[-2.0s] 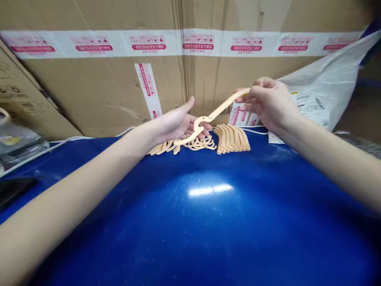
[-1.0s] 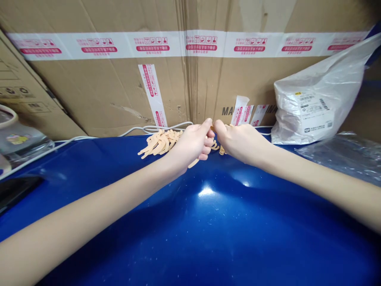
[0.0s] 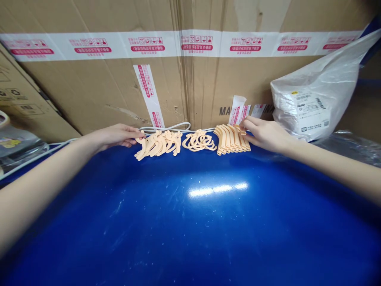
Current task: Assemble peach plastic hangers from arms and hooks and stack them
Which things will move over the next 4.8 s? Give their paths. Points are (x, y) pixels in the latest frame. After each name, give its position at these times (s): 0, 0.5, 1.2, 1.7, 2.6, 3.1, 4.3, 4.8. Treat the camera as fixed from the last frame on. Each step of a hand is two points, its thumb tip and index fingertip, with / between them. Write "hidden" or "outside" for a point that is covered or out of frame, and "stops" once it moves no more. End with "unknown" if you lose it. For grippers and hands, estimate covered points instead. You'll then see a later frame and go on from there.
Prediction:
left hand: (149, 136)/(145, 134) (153, 132)/(143, 141) (188, 157)/(180, 151) (207, 200)/(206, 176) (201, 210)/(202, 180) (196, 195)/(191, 168) stops
right hand: (243, 134)/(242, 132) (245, 138)/(238, 136) (243, 140)/(237, 137) (218, 175)/(210, 161) (215, 198)/(202, 177) (215, 197)/(204, 175) (216, 196)/(204, 176) (216, 188)/(205, 170)

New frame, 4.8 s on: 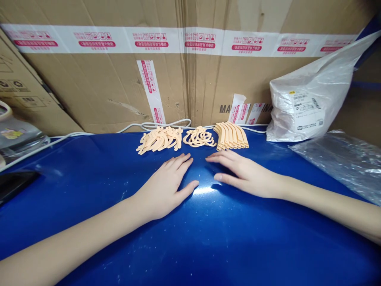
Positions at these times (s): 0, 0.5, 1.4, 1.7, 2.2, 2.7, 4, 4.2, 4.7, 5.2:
peach curved hanger arm: (243, 134) (243, 134) (241, 132) (243, 130) (228, 140) (200, 175) (198, 176) (199, 174) (202, 175) (203, 177)
right hand: (215, 177)/(206, 161) (231, 128)/(237, 126) (236, 125)/(240, 123) (238, 124)/(241, 119) (224, 137)/(221, 130) (199, 170)/(201, 163) (208, 188)/(203, 187) (207, 182)/(203, 180) (216, 183)/(209, 174) (215, 189)/(212, 180)

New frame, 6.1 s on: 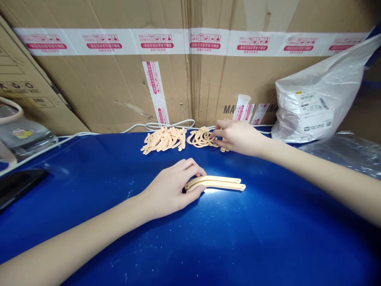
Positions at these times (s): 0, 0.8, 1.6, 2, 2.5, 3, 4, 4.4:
peach curved hanger arm: (214, 179) (214, 179) (217, 185) stops
peach curved hanger arm: (217, 184) (216, 185) (220, 192) stops
peach hanger hook: (210, 139) (192, 153) (190, 163) (187, 167) (190, 166) (190, 173) stops
left hand: (205, 185)/(206, 180) (202, 186)/(207, 180) (200, 192)/(203, 189) (204, 200)/(204, 192) (200, 186)/(198, 185) (195, 173)/(194, 175) (169, 147)/(162, 150) (169, 147)/(163, 151)
right hand: (215, 140)/(214, 139) (205, 160)/(205, 163) (206, 174)/(204, 177) (204, 181)/(202, 184) (203, 181)/(200, 183) (212, 173)/(205, 172) (235, 172)/(228, 173) (235, 172)/(228, 172)

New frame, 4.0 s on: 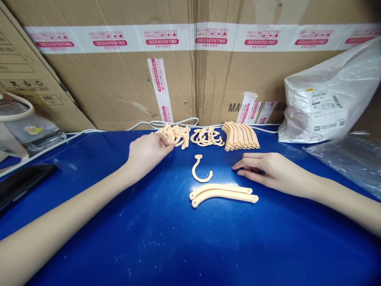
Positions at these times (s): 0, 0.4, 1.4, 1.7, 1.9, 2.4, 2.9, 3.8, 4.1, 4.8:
peach notched hanger piece: hidden (167, 139) (228, 166) (227, 168) (226, 168) (239, 161) (237, 168) (235, 165) (231, 165) (231, 165)
peach notched hanger piece: hidden hidden hidden hidden hidden hidden (184, 135) (219, 158) (226, 167) (235, 166)
left hand: (173, 145)/(166, 148) (173, 145)/(167, 148) (212, 173)/(207, 182) (210, 170)/(205, 180) (210, 169)/(204, 179) (191, 145)/(181, 147) (187, 142)/(181, 146) (202, 169)/(195, 177) (208, 177)/(201, 185) (200, 176)/(201, 168)
right hand: (241, 172)/(234, 172) (242, 172)/(234, 172) (250, 162)/(244, 157) (245, 167)/(239, 163) (245, 167)/(241, 165) (259, 160)/(255, 161) (257, 165)/(254, 168) (254, 165)/(249, 159) (252, 174)/(249, 165) (260, 168)/(256, 166)

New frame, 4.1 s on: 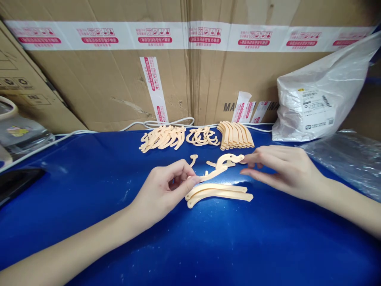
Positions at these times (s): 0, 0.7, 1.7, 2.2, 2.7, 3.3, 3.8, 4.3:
peach curved hanger arm: (220, 193) (220, 193) (220, 193) (220, 193) (220, 193) (220, 193) (223, 194) (226, 200)
peach hanger hook: (192, 164) (190, 175) (194, 173) (195, 172) (195, 173) (217, 189) (228, 169) (240, 153)
peach notched hanger piece: (219, 168) (228, 166) (228, 169) (227, 169) (224, 167) stops
left hand: (201, 178)/(194, 187) (192, 177)/(194, 168) (193, 176)/(192, 179) (195, 176)/(194, 177) (191, 180)/(195, 181) (211, 209)/(214, 204) (205, 191)/(211, 172) (204, 197)/(198, 196)
right hand: (245, 174)/(242, 165) (252, 168)/(249, 165) (246, 166)/(249, 167) (234, 168)/(230, 154) (232, 165)/(226, 152) (229, 183)/(225, 182) (237, 186)/(239, 189) (232, 168)/(233, 169)

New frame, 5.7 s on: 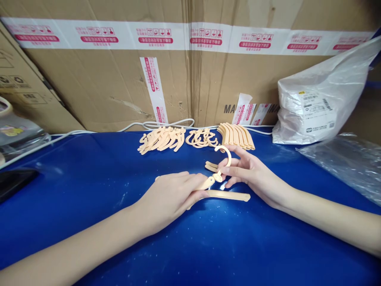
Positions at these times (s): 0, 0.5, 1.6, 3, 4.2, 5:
peach curved hanger arm: (188, 186) (190, 185) (187, 183) (186, 187) (191, 201) (188, 196)
peach hanger hook: (229, 158) (227, 160) (228, 164) (228, 166) (237, 177) (234, 175)
left hand: (208, 191)/(198, 196) (206, 193)/(203, 197) (205, 194)/(208, 186) (203, 198)/(212, 186) (209, 216)/(221, 202) (205, 211)/(218, 195)
right hand: (220, 170)/(218, 148) (223, 173)/(219, 151) (221, 176)/(217, 155) (224, 179)/(220, 155) (234, 193)/(221, 160) (231, 191)/(223, 161)

